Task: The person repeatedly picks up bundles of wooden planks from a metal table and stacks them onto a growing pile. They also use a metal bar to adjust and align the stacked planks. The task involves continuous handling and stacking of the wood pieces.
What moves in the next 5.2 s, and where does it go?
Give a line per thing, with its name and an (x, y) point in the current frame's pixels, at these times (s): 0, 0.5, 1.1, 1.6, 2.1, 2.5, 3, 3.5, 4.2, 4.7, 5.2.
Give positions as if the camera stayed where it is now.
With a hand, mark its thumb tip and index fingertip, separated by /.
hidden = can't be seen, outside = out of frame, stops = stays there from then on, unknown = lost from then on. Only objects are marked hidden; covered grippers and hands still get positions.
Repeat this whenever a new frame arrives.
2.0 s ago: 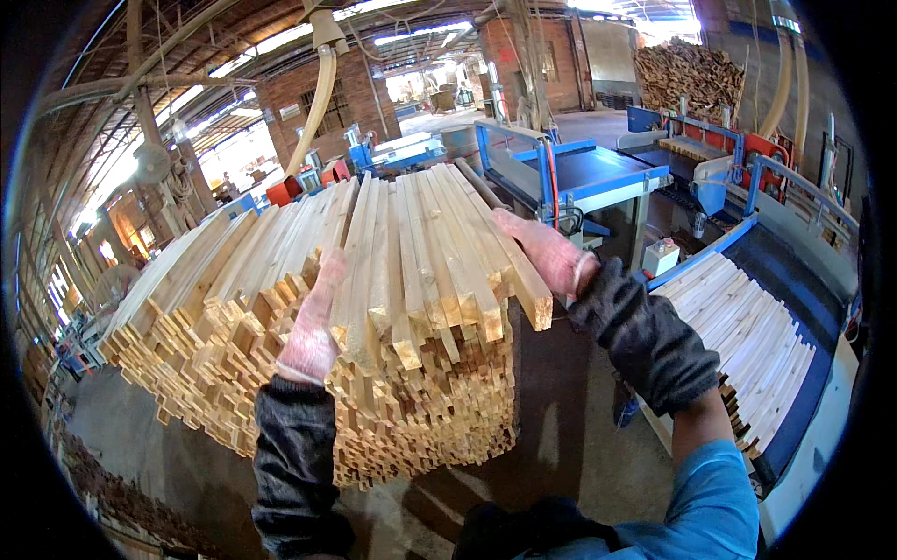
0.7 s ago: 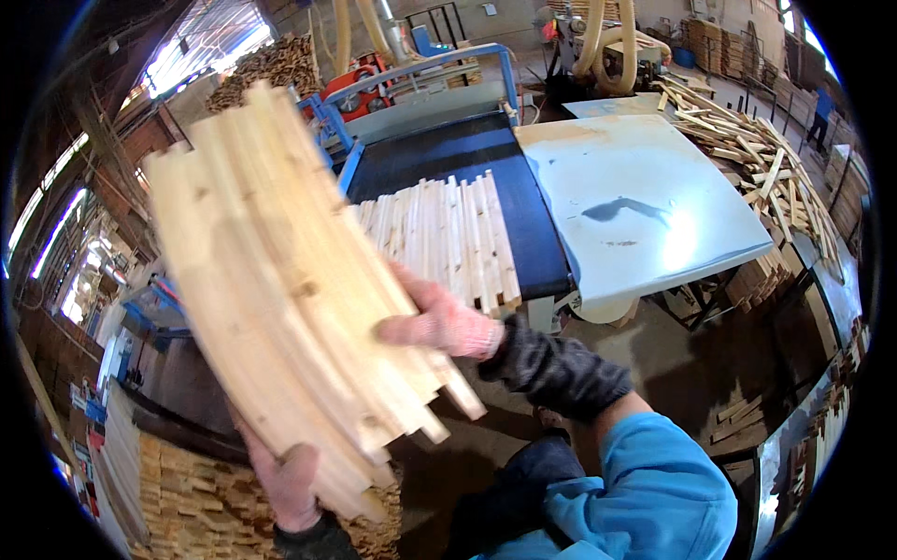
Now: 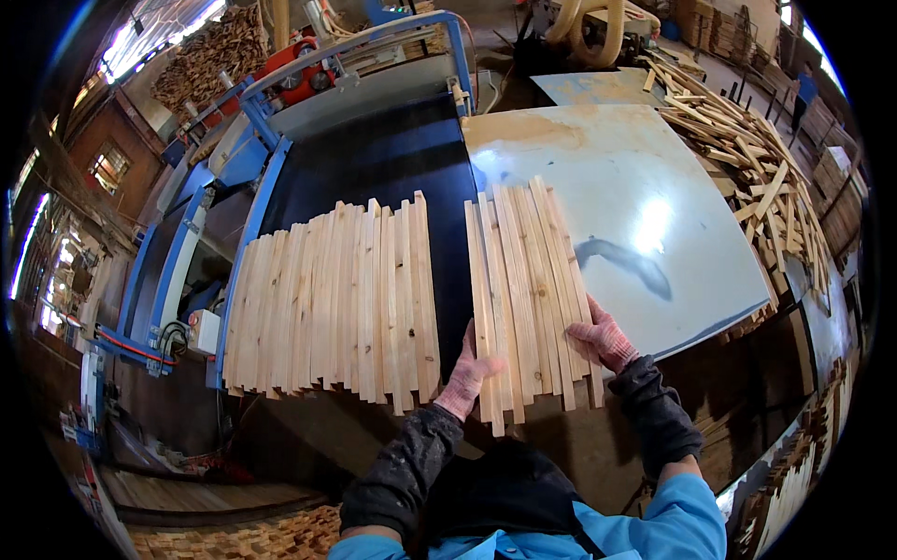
bundle of wooden planks: (530, 297) (480, 271) (466, 272) (434, 276) (461, 281) (441, 284) (428, 193) (428, 193) hidden hidden hidden
small bunch of wooden planks: hidden hidden (509, 261) (530, 263) (535, 243) stops
left hand: (505, 359)/(481, 316) (476, 316)/(452, 285) (487, 328)/(468, 294) (476, 329)/(456, 295) (221, 344)/(191, 337) (210, 352)/(190, 335) (323, 408)/(331, 409) (411, 499)/(415, 497) (418, 538)/(423, 532) outside outside
right hand: (571, 328)/(573, 291) (517, 292)/(521, 269) (486, 262)/(513, 227) (516, 259)/(535, 235) (492, 268)/(505, 244) (476, 277)/(484, 263) (470, 273)/(492, 259) (418, 402)/(413, 376) (409, 513)/(407, 494) unknown

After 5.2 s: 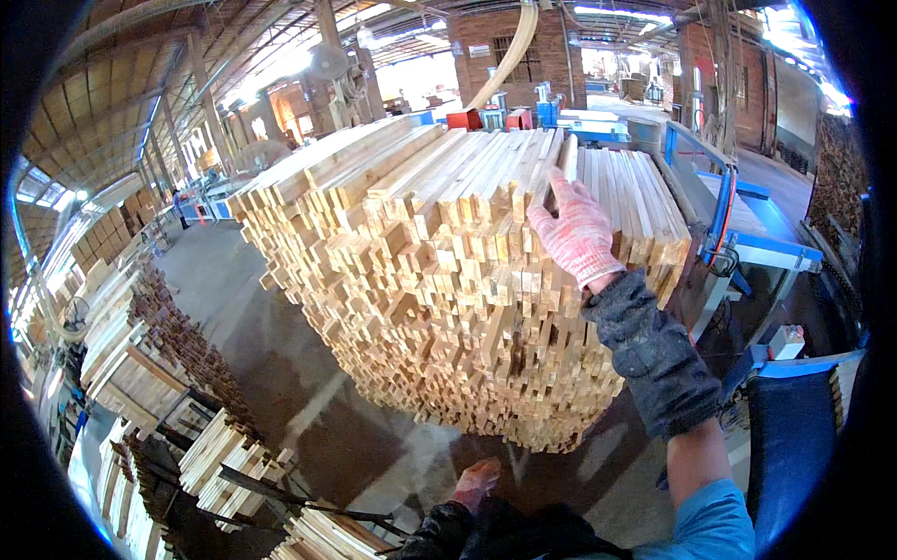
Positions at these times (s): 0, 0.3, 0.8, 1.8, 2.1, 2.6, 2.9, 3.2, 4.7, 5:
bundle of wooden planks: (476, 168) (476, 168) (476, 168) (383, 171) (362, 200) (336, 225) (320, 229) (299, 182) (761, 511) (787, 467)
left hand: (493, 464)/(496, 460) (500, 439)/(506, 432) (284, 299)/(278, 285) (266, 170)/(284, 169) (236, 189)/(255, 193) (229, 190)/(251, 191) (230, 204)/(254, 200) (212, 231)/(234, 216) (773, 470)/(782, 452) (792, 434)/(794, 416)
right hand: (525, 208)/(553, 176) (519, 220)/(543, 180) (422, 204)/(432, 151) (326, 167)/(337, 157) (289, 184)/(311, 171) (295, 180)/(308, 182) (284, 189)/(312, 176) (281, 208)/(319, 160) unknown

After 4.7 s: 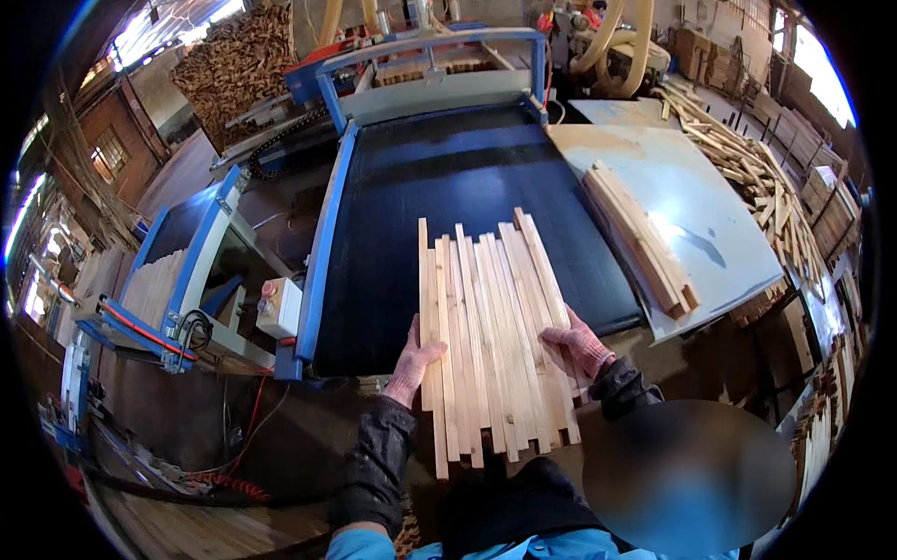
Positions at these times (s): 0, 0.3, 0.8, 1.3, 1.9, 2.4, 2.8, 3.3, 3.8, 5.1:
bundle of wooden planks: (493, 336) (434, 287) (369, 276) (369, 295) (369, 295) hidden hidden hidden hidden hidden
left hand: (443, 348)/(419, 316) (398, 300)/(375, 285) (381, 396)/(367, 379) outside/(479, 559) unknown
right hand: (545, 335)/(549, 304) (477, 293)/(491, 269) (417, 291)/(412, 280) (458, 427)/(446, 413) unknown

